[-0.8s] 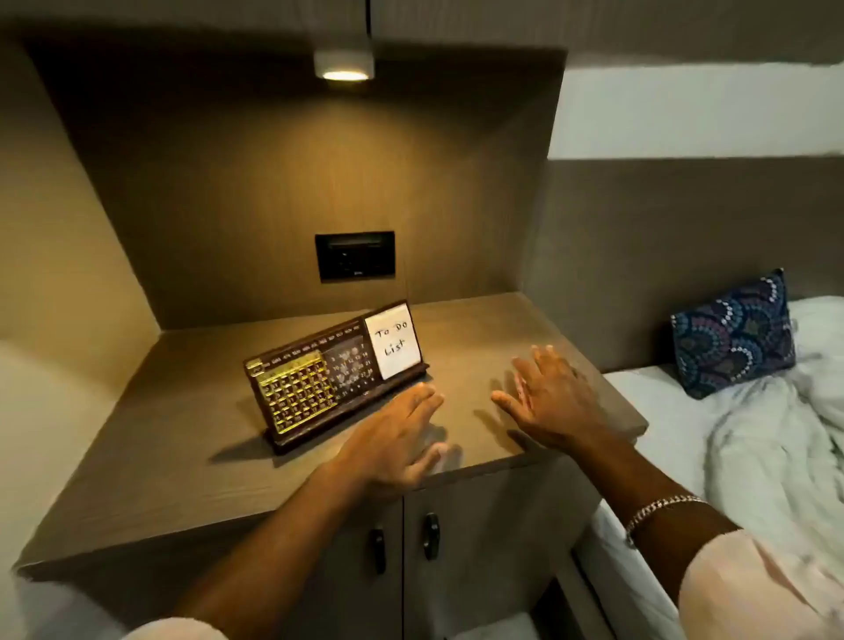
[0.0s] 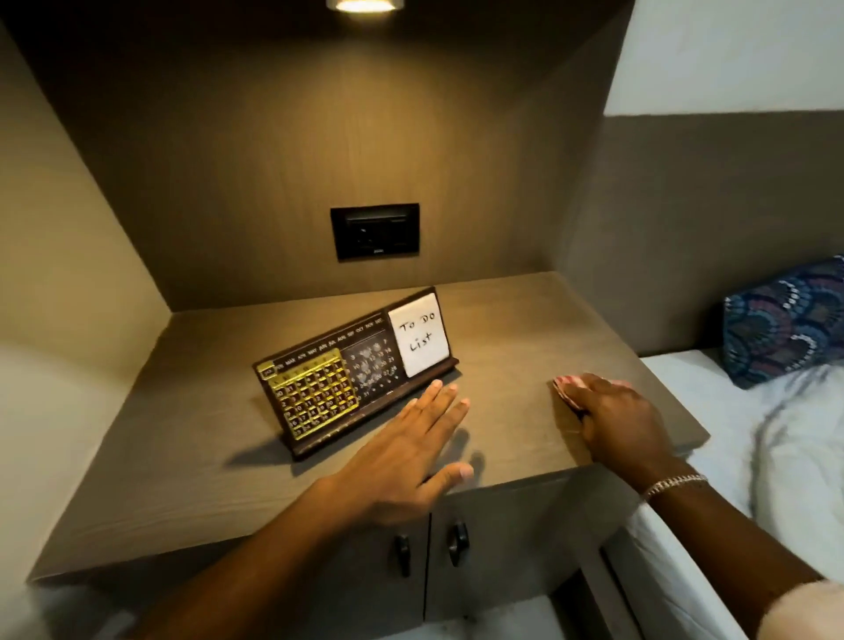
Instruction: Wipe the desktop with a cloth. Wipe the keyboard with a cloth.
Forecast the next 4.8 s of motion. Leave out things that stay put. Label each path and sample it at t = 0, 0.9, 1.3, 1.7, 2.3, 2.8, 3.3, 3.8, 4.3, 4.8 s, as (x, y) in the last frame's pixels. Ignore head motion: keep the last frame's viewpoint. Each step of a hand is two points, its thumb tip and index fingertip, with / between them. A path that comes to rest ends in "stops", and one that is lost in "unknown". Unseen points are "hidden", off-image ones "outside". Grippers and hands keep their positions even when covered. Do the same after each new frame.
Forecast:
red and white checkered cloth: (572, 393) (372, 352) (377, 357) (382, 371) (364, 397) (363, 401) (389, 389) (386, 428) (350, 447) (373, 408)
left hand: (472, 463)/(466, 392) (348, 358)/(378, 300) (346, 361)/(380, 303) (346, 360)/(378, 305) (347, 367)/(381, 305) (350, 371)/(384, 305) (355, 367)/(388, 308) stops
right hand: (579, 411)/(561, 380) (377, 372)/(383, 337) (384, 375)/(388, 339) (394, 375)/(396, 349) (378, 400)/(378, 371) (382, 403)/(375, 374) (391, 395)/(402, 367) (396, 390)/(399, 409) (359, 407)/(368, 413) (370, 396)/(382, 372)

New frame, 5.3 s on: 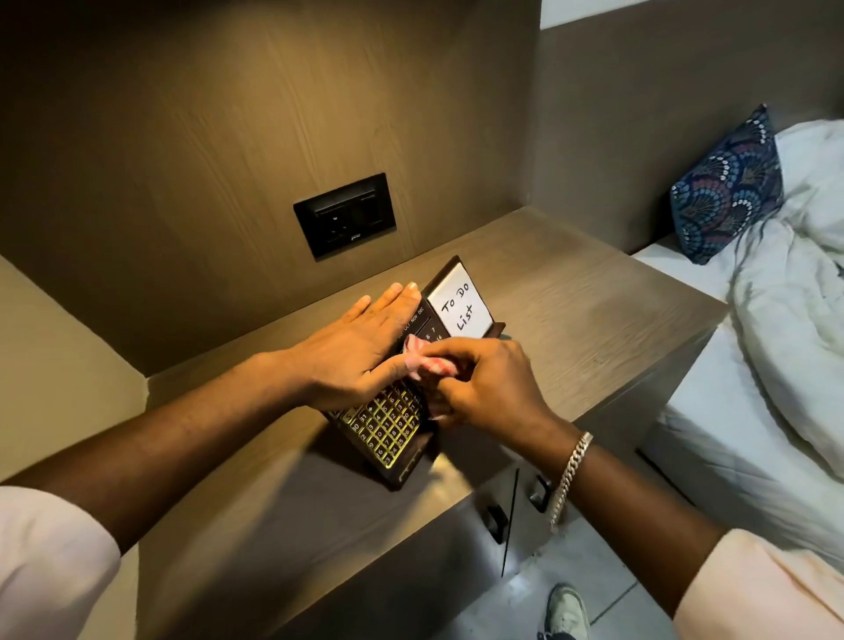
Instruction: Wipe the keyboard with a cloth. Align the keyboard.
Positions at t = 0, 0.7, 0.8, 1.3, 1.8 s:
red and white checkered cloth: (430, 369) (567, 290) (594, 273) (646, 289) (651, 292)
left hand: (417, 357)/(417, 290) (420, 351)/(422, 286) (426, 355)/(424, 285) (421, 350)/(367, 285) (369, 419)/(364, 395)
right hand: (441, 380)/(424, 343) (567, 301)/(557, 264) (603, 293)/(588, 259) (603, 335)/(598, 276) (503, 298)/(472, 309)

